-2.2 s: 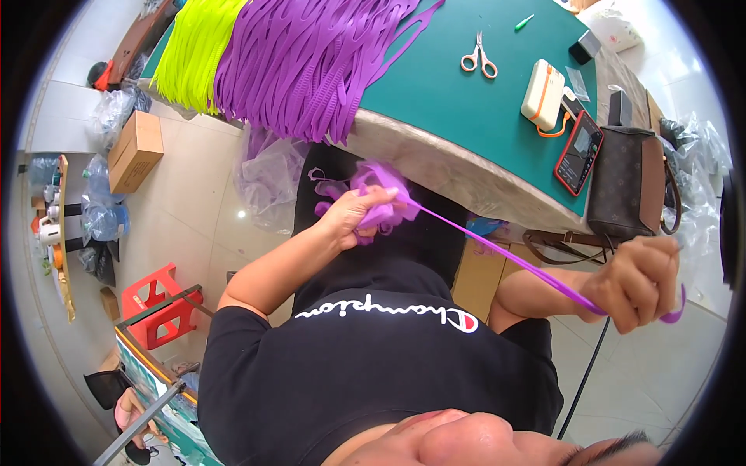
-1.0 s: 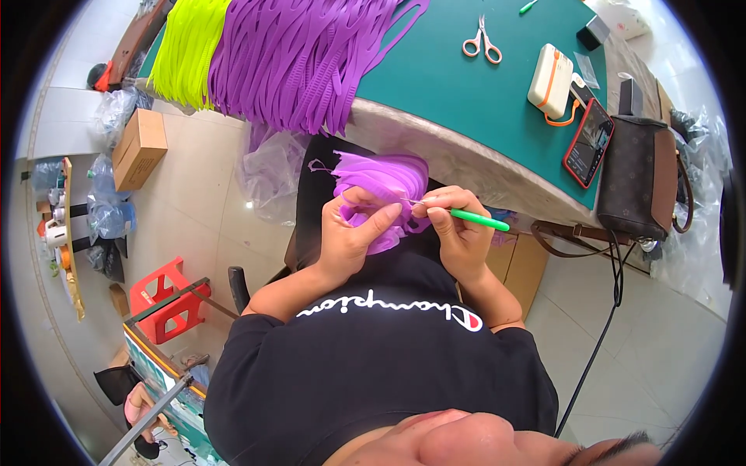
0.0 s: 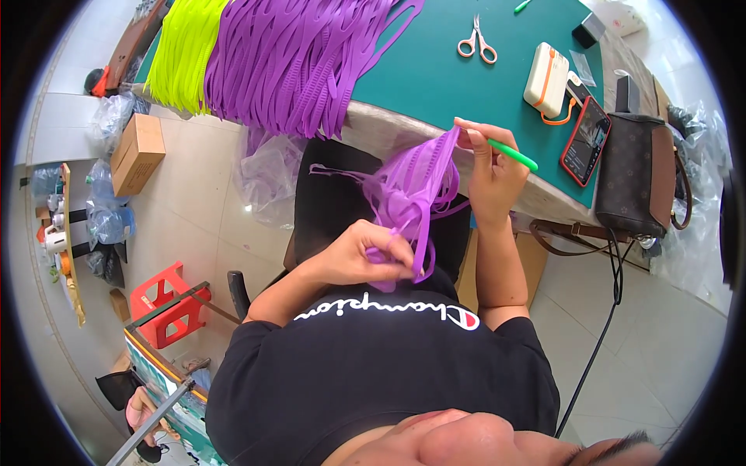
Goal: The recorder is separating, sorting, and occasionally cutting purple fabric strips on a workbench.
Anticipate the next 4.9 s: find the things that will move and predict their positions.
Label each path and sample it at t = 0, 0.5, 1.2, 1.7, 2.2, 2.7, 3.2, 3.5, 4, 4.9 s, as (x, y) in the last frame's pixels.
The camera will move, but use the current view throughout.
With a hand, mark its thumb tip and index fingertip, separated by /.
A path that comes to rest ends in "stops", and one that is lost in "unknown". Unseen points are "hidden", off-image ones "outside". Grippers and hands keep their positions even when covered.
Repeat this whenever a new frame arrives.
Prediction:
bunch of purple strips: (408, 204) (408, 204) (402, 199) (379, 193) (412, 219) (424, 214) (414, 201) stops
green-handled pick tool: (501, 148) (496, 137) (502, 202) (530, 78) (467, 46) (475, 119) (489, 257) (480, 256) (474, 249) (468, 252)
small pink-handled scissors: (477, 40) (477, 40) (477, 40) (477, 40) (472, 46) (476, 99) (457, 254) (453, 256) (449, 248) (443, 253)
left hand: (407, 275)/(413, 268) (399, 295)/(402, 291) (395, 200)/(408, 196) (404, 233)/(413, 219) (404, 281)/(405, 279) (424, 226)/(433, 231) (427, 236)/(431, 231) (419, 246)/(421, 243) (416, 250)/(427, 245) (412, 249)/(419, 250)
right hand: (476, 131)/(472, 125) (474, 128)/(469, 127) (468, 192)/(466, 184) (502, 74)/(493, 66) (470, 58)/(488, 55) (477, 128)/(478, 115) (458, 280)/(445, 265) (455, 282)/(441, 267) (454, 273)/(433, 257) (451, 277)/(430, 264)

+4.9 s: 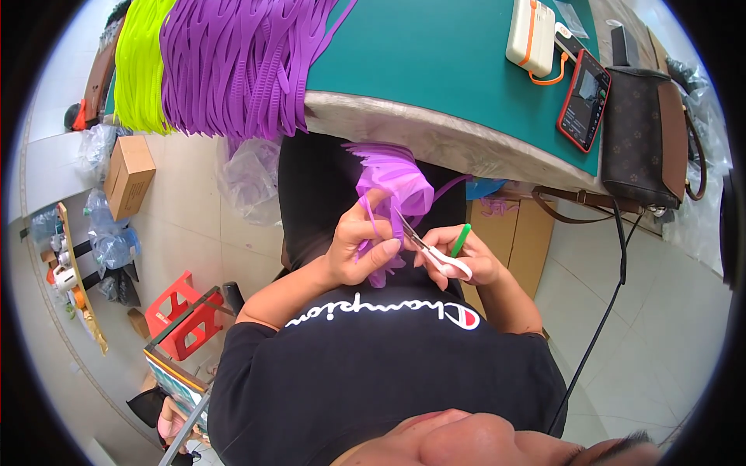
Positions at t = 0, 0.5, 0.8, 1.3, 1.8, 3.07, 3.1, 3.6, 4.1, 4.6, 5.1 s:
bunch of purple strips: (392, 191) (391, 190) (392, 191) (392, 190) (388, 193) (373, 191) (373, 191) (378, 190) stops
green-handled pick tool: (459, 241) (457, 236) (455, 232) (453, 233) (451, 237) (449, 211) (449, 211) (444, 209) stops
small pink-handled scissors: (428, 249) (424, 240) (425, 236) (426, 235) (421, 242) (415, 223) (415, 223) (408, 220) stops
left hand: (395, 247)/(404, 245) (393, 246)/(404, 243) (389, 251)/(398, 252) (398, 238)/(397, 244) (380, 205)/(398, 204) (382, 212)/(368, 186) (382, 213)/(369, 186) (386, 216)/(375, 188) stops
right hand: (443, 272)/(419, 258) (434, 263)/(414, 247) (431, 260)/(412, 242) (433, 261)/(409, 242) (429, 268)/(410, 247) (435, 248)/(413, 232) (434, 247)/(412, 230) (423, 244)/(403, 225) stops

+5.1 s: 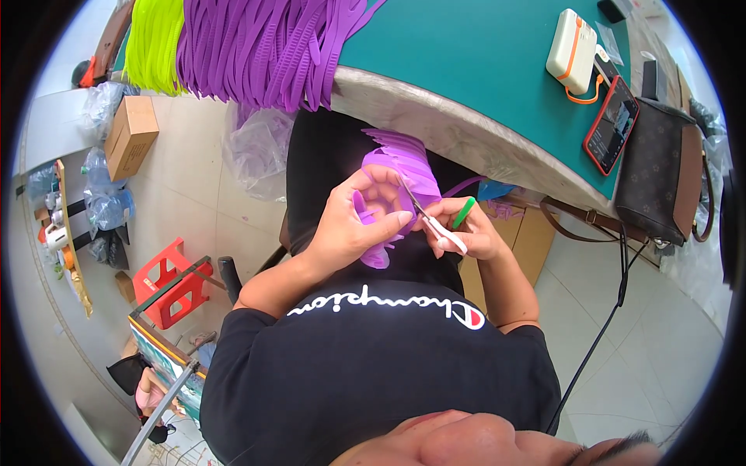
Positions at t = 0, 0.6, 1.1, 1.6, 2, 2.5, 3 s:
bunch of purple strips: (403, 181) (403, 181) (402, 179) (402, 179) (400, 182) (399, 183) (357, 171)
green-handled pick tool: (463, 214) (464, 215) (462, 212) (464, 212) (464, 214) (483, 208) (442, 138)
small pink-handled scissors: (428, 219) (431, 224) (430, 222) (432, 222) (433, 226) (452, 213) (405, 138)
left hand: (407, 214)/(402, 182) (406, 222)/(403, 188) (407, 230)/(407, 187) (399, 229)/(404, 189) (394, 239)/(404, 199) (395, 235)/(411, 194) (343, 180)/(367, 157)
right hand: (439, 245)/(416, 221) (443, 249)/(420, 226) (449, 249)/(417, 227) (451, 248)/(419, 229) (458, 249)/(423, 236) (463, 248)/(434, 225) (366, 185)/(379, 138)

